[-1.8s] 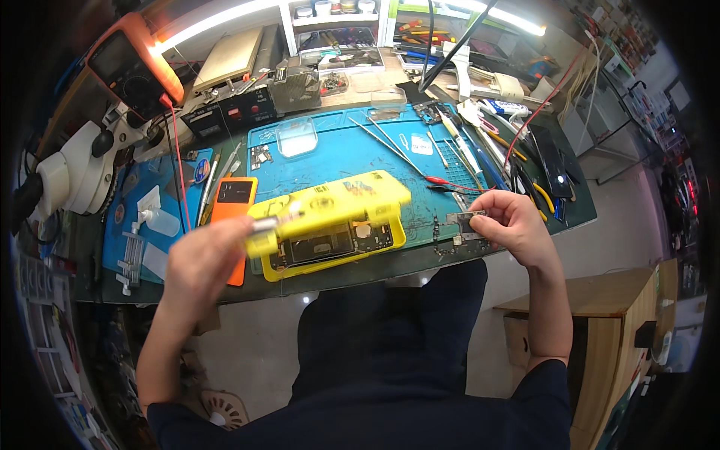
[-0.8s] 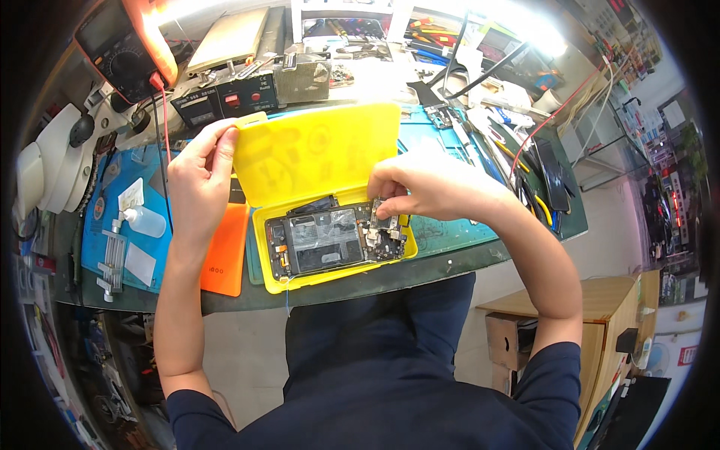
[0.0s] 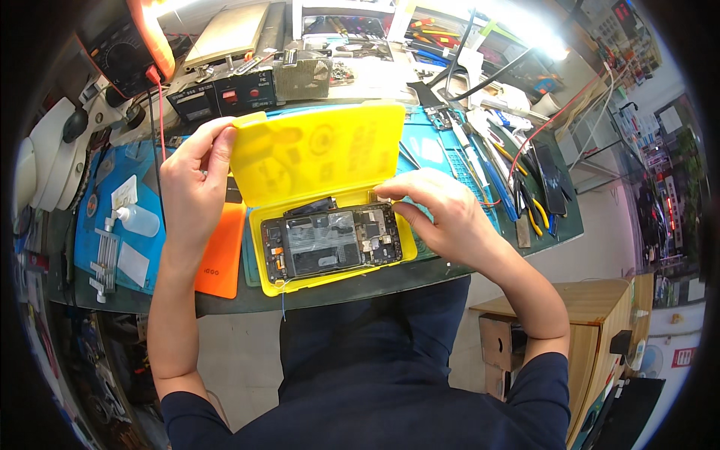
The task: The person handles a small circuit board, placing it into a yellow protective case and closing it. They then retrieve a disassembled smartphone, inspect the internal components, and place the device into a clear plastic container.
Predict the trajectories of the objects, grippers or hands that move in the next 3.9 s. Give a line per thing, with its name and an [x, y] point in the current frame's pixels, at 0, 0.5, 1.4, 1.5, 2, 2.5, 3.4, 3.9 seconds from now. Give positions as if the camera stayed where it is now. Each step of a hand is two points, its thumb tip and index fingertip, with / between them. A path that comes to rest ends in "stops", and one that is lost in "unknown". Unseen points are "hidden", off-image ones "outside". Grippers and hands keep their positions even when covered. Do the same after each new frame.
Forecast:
yellow plastic case: [326, 202] [325, 200] [324, 203] [325, 200] [325, 200] [333, 200] [333, 196] [340, 188]
orange phone back cover: [222, 250] [222, 250] [222, 250] [222, 250] [224, 235] [217, 236] [276, 275] [340, 233]
left hand: [230, 135]/[233, 123] [230, 136]/[234, 123] [198, 192]/[196, 164] [199, 213]/[189, 180] [230, 280]/[190, 219] [218, 275]/[180, 239] [207, 283]/[209, 258] [277, 242]/[273, 205]
right hand: [398, 216]/[385, 193] [393, 251]/[372, 210] [402, 143]/[396, 105] [400, 143]/[396, 105] [395, 152]/[400, 108] [394, 154]/[399, 107] [400, 138]/[396, 101] [397, 141]/[397, 104]

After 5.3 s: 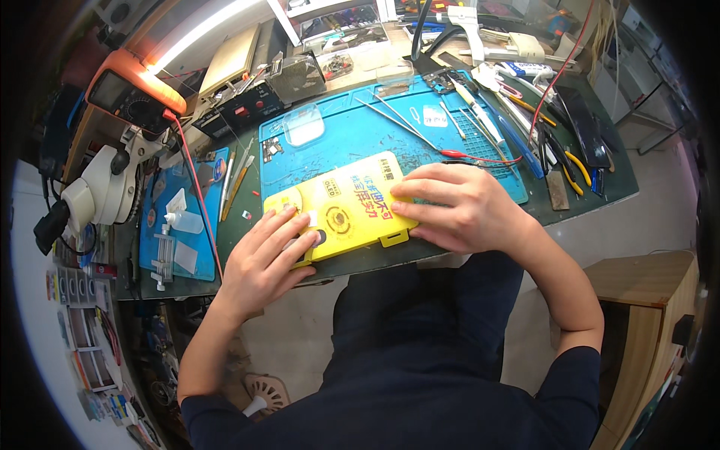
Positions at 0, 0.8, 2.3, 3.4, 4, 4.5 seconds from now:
yellow plastic case: [340, 209] [330, 180] stops
small circuit board: hidden hidden [375, 171] [363, 175] stops
orange phone back cover: hidden [336, 213] [455, 121] stops
disassembled smartphone: hidden hidden [369, 227] [351, 230] stops
left hand: [308, 269]/[313, 230] [260, 152]/[240, 111] [350, 203]/[353, 187] [313, 199]/[308, 189] [307, 206]/[304, 197] [311, 205]/[308, 198]
right hand: [420, 227]/[401, 205] [393, 218]/[371, 167] [400, 167]/[400, 162] [390, 170]/[390, 167] [391, 173]/[390, 168] [381, 172]/[382, 166]

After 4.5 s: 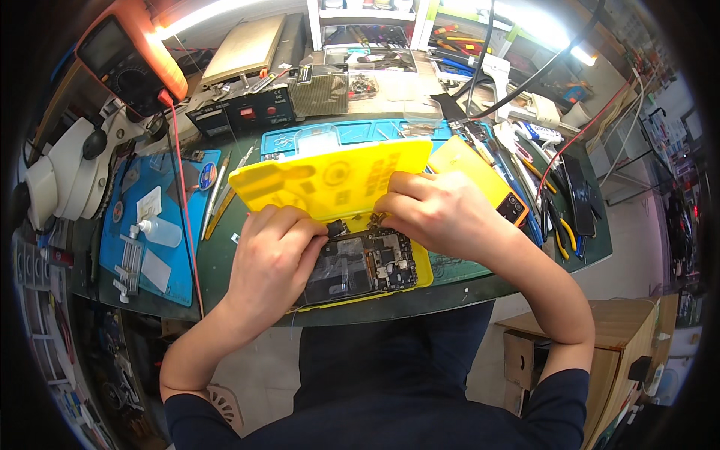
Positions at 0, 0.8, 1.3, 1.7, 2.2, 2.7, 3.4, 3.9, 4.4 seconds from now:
orange phone back cover: [476, 175] [476, 175] [476, 175] [476, 175] [472, 184] [472, 184] [353, 269] stops
disassembled smartphone: [352, 267] [368, 265] [363, 265] [360, 264] [361, 261] [360, 264] hidden hidden hidden
left hand: [318, 243]/[318, 235] [354, 251]/[361, 237] [346, 240]/[349, 230] [334, 248]/[335, 239] [351, 310]/[363, 266] [314, 286]/[320, 251] [273, 278]/[264, 246] [317, 317]/[309, 272] [239, 262]/[230, 217]
right hand: [400, 220]/[402, 214] [412, 223]/[406, 214] [403, 228]/[393, 217] [426, 217]/[416, 205] [495, 198]/[496, 181] [486, 226]/[496, 179] [410, 294]/[379, 253] [420, 288]/[416, 260] [419, 291]/[419, 257]

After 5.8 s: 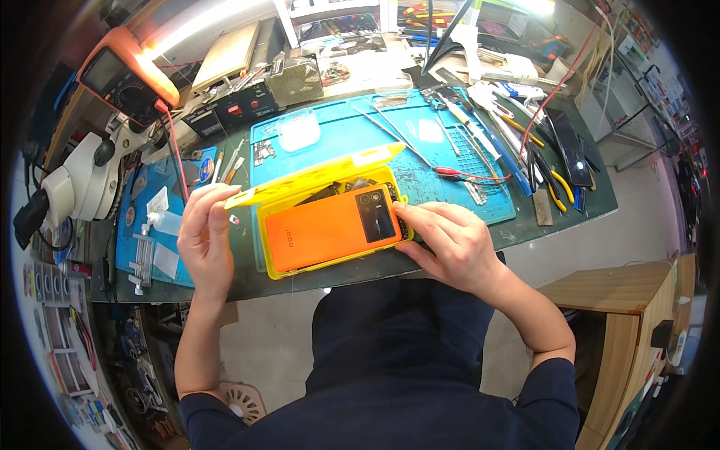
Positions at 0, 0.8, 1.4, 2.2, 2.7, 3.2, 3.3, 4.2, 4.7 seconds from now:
yellow plastic case: [328, 211] [335, 216] [328, 194] [324, 190] [323, 189] [319, 188] [318, 189] [336, 210] [337, 212]
orange phone back cover: [333, 228] [328, 247] [328, 247] [337, 213] [335, 210] [282, 226] [281, 226] [338, 218] [334, 220]
left hand: [221, 205]/[233, 191] [262, 253]/[255, 233] [226, 184]/[235, 171] [236, 187]/[240, 174] [235, 185]/[239, 173] [232, 185]/[240, 169] [232, 185]/[240, 169] [250, 224]/[249, 208] [251, 231]/[250, 213]
right hand: [409, 243]/[404, 209] [385, 281]/[372, 274] [284, 265]/[284, 258] [283, 268]/[277, 263] [284, 265]/[275, 263] [302, 265]/[300, 261] [301, 260]/[298, 256] [286, 265]/[289, 257] [295, 266]/[288, 256]

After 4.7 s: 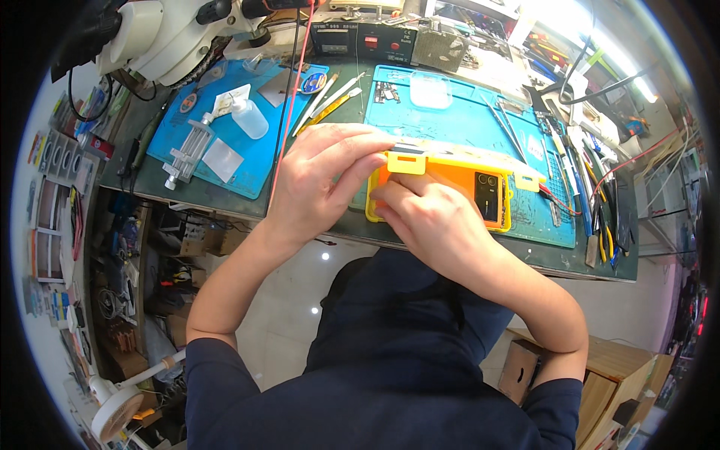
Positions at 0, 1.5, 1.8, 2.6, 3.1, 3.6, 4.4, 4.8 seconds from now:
yellow plastic case: [452, 180] [442, 188] [442, 186] [444, 187] [362, 338] [315, 366] [185, 306] [89, 204]
left hand: [375, 159]/[384, 142] [387, 239]/[397, 203] [372, 228]/[397, 195] [378, 244]/[409, 172] [342, 359]/[342, 315] [287, 371]/[295, 352] [187, 329]/[192, 320] [90, 215]/[92, 212]
right hand: [394, 214]/[392, 202] [492, 241]/[489, 211] [488, 238]/[489, 210] [510, 216]/[512, 189] [396, 304]/[391, 266] [318, 344]/[311, 304] [186, 299]/[189, 289] [234, 285]/[245, 273]

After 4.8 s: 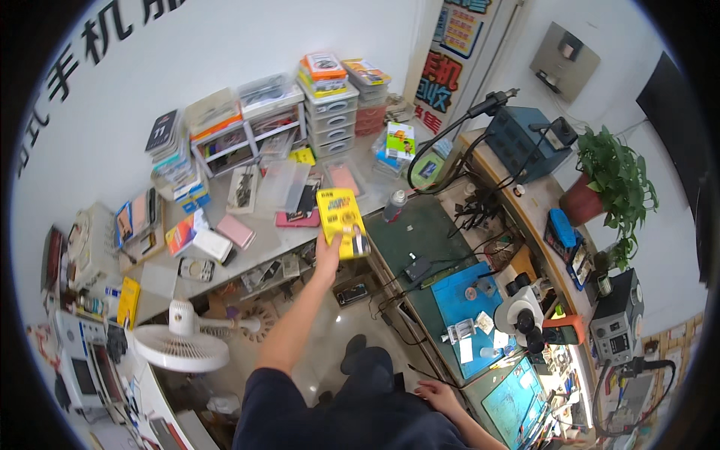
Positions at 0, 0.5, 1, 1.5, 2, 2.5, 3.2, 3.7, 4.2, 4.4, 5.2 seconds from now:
yellow plastic case: [342, 223] [339, 182] [333, 180] [335, 193] [330, 250] [335, 240] [369, 256] [385, 255] [397, 253] stops
left hand: [339, 235]/[335, 228] [344, 204]/[334, 186] [340, 203]/[342, 180] [319, 218]/[328, 202] [311, 277]/[317, 270] [315, 266]/[321, 260] [345, 279]/[353, 272] [363, 277]/[375, 269] [367, 273]/[383, 266] [355, 243]/[364, 227] [343, 240]/[335, 236]
right hand: [419, 390]/[419, 383] [431, 401]/[428, 399] [430, 421]/[429, 419] [434, 427]/[432, 426] [441, 426]/[439, 425] [442, 429]/[440, 428] [439, 427]/[436, 426] [438, 429]/[435, 428] [437, 428]/[434, 428] [436, 429]/[433, 428] [434, 424]/[431, 423]

